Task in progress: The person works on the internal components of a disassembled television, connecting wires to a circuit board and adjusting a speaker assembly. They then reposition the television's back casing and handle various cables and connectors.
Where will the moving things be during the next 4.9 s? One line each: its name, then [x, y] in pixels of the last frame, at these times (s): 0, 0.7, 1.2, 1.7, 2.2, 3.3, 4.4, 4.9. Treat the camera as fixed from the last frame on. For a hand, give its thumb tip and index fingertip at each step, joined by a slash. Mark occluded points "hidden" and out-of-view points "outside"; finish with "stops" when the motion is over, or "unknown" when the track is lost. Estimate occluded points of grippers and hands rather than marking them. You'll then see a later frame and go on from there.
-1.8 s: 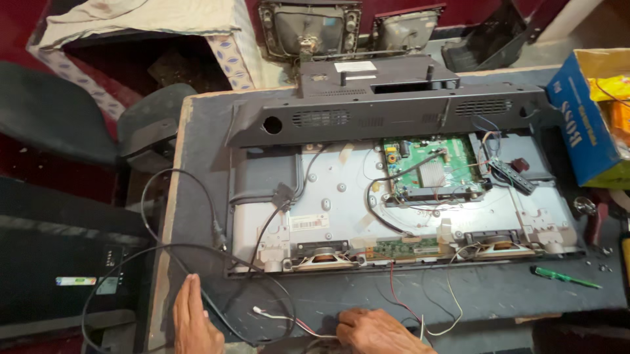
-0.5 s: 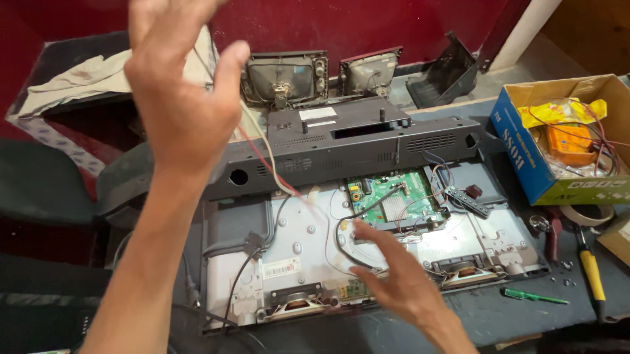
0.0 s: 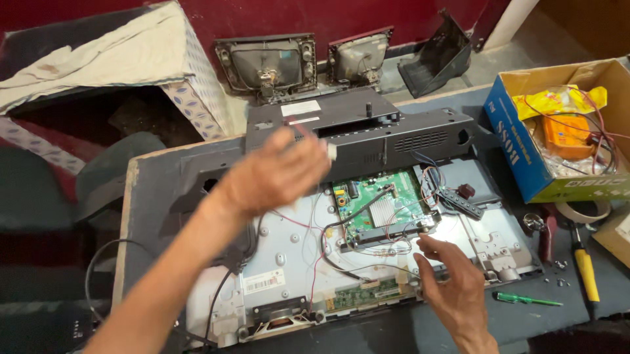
black plastic TV back cover: [333, 146] [324, 146] [329, 147] [322, 144] [320, 140] stops
red and white speaker wires with white connector: [300, 218] [301, 195] [291, 197] [295, 190] [302, 186] [304, 185] [309, 189] [311, 191]
left hand: [309, 172]/[323, 156] [313, 265]/[327, 241] [309, 254]/[317, 229] [324, 238]/[329, 222] [307, 208]/[299, 195] [377, 160]/[378, 154] [382, 152]/[383, 145] [386, 149]/[384, 144]
right hand: [417, 258]/[423, 236] [371, 174]/[349, 127] [369, 158]/[356, 129] [364, 145]/[351, 118] [362, 133]/[350, 109] [387, 131]/[383, 100] [404, 145]/[383, 94] [395, 156]/[395, 146]

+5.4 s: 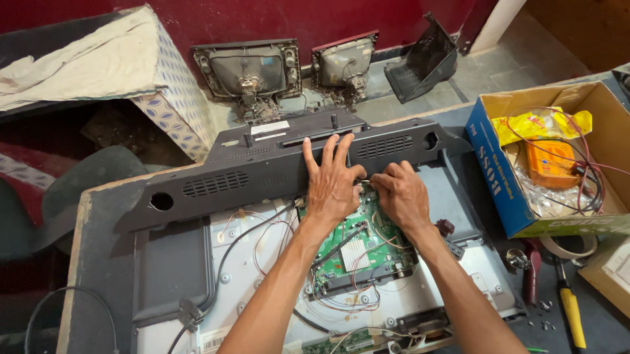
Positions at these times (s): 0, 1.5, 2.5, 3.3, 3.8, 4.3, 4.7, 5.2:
black plastic TV back cover: [290, 162] [290, 163] [297, 162] [299, 179] [300, 185] stops
red and white speaker wires with white connector: [276, 236] [275, 240] [274, 288] stops
black button panel strip with circuit board: [453, 248] [453, 248] [453, 248] [453, 248] [453, 248] [446, 253] [522, 282] outside
small dark red sensor with thin wires: [445, 227] [445, 227] [445, 227] [445, 227] [445, 227] [445, 227] [451, 238] [452, 264]
left hand: [358, 190]/[361, 179] [352, 182]/[360, 176] [311, 188]/[331, 140] [275, 219]/[293, 171] [275, 226]/[297, 179] [275, 226]/[297, 176] [276, 237]/[292, 178] [266, 234]/[282, 177]
right hand: [375, 183]/[373, 180] [374, 190]/[370, 187] [415, 163]/[391, 124] [433, 192]/[413, 150] [446, 214]/[449, 192] [451, 263]/[452, 243] [516, 283]/[534, 270] outside

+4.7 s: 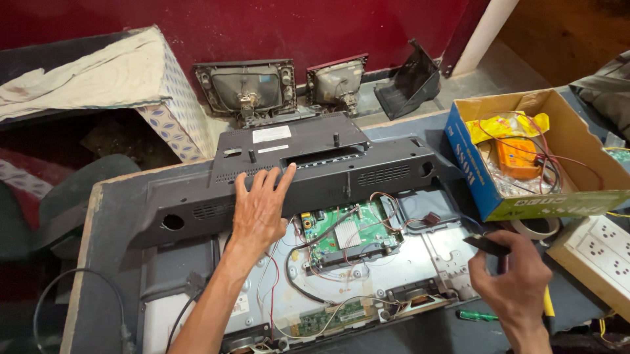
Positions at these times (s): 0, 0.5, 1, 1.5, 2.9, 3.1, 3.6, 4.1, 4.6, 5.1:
black button panel strip with circuit board: [487, 245] [607, 281] [576, 292] [411, 263] [258, 293] [281, 277] [504, 194] [553, 204] [594, 212] [629, 218]
small dark red sensor with thin wires: [431, 219] [430, 235] [422, 246] hidden [394, 253] [394, 253] [387, 240] [405, 261] [398, 269] [348, 276]
left hand: [277, 219]/[292, 165] [268, 217]/[283, 164] [268, 225]/[267, 164] [238, 249]/[209, 205] [273, 291]/[279, 287] [266, 288]/[271, 278] [286, 277]/[267, 245] [350, 300]/[350, 262] [324, 285]/[333, 268] [302, 262]/[302, 241]
right hand: [483, 248]/[497, 235] [606, 291]/[595, 280] [575, 306]/[585, 278] [407, 278]/[412, 251] [271, 298]/[269, 275] [295, 294]/[295, 264] [501, 213]/[510, 179] [609, 227]/[616, 211] outside [620, 230]/[619, 212]

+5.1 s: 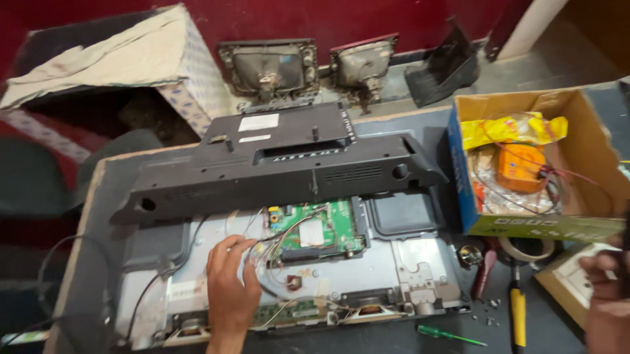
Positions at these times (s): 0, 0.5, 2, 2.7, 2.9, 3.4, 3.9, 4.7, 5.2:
black button panel strip with circuit board: [624, 258] [516, 230] hidden hidden hidden [411, 245] stops
small dark red sensor with thin wires: [293, 282] [294, 287] [325, 278] [334, 283] [333, 285] [331, 286] [328, 287] [467, 278] hidden
left hand: [249, 263]/[250, 243] [286, 267]/[293, 254] [274, 256]/[279, 244] [329, 252]/[333, 249] [325, 258]/[328, 254] [324, 285]/[330, 289] [309, 280]/[317, 284] [285, 252]/[292, 241] [243, 247]/[255, 221]
right hand: [613, 270]/[616, 249] [520, 251]/[527, 225] [380, 237]/[379, 231] [398, 264]/[393, 254] [402, 279]/[396, 273] [380, 258]/[382, 240] [360, 260]/[354, 256] [584, 268]/[613, 257] [386, 301]/[390, 267]

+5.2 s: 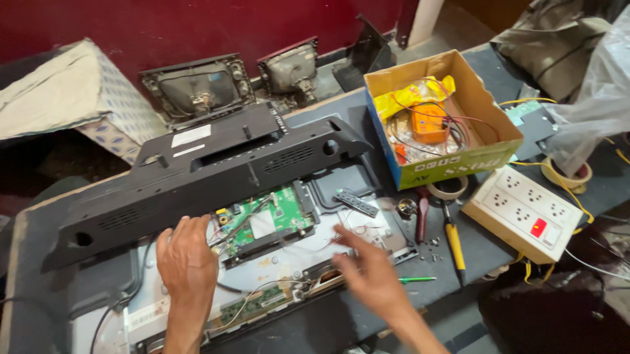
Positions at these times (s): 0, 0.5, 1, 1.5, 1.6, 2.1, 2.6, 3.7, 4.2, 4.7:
black button panel strip with circuit board: [355, 204] [358, 201] [390, 200] [390, 210] [390, 209] [389, 205] [391, 202] [392, 203] [391, 204] [401, 209]
left hand: [199, 243]/[206, 215] [326, 235]/[332, 207] [361, 217]/[360, 199] [358, 217]/[369, 204] [357, 216]/[368, 204] [375, 220]/[381, 203] [374, 227]/[385, 202] [387, 217]/[386, 200] [379, 217]/[377, 183] [366, 215]/[368, 179]
right hand: [341, 256]/[339, 227] [376, 212]/[379, 198] [394, 217]/[402, 208] [394, 233]/[403, 225] [393, 232]/[401, 224] [390, 230]/[399, 222] [393, 227]/[401, 219] [399, 232]/[402, 215] [393, 233]/[406, 202] [416, 230]/[420, 214]

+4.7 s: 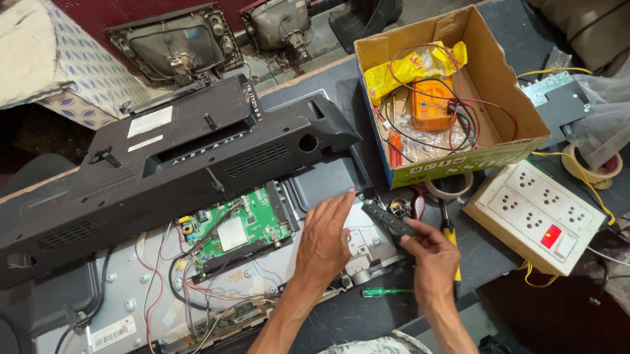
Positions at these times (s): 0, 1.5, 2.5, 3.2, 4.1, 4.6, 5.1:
black button panel strip with circuit board: [388, 219] [367, 221] [366, 220] [300, 197] [294, 212] stops
left hand: [345, 230]/[349, 190] [355, 237]/[360, 219] [331, 247]/[334, 226] [282, 224]/[284, 203] [321, 243]/[322, 224] [280, 225]/[267, 193] [270, 181]/[256, 122]
right hand: [404, 240]/[409, 220] [384, 221]/[384, 209] [369, 240]/[378, 224] [324, 207]/[323, 192] [389, 221]/[385, 211] [334, 195]/[347, 169] [343, 162]/[354, 152]

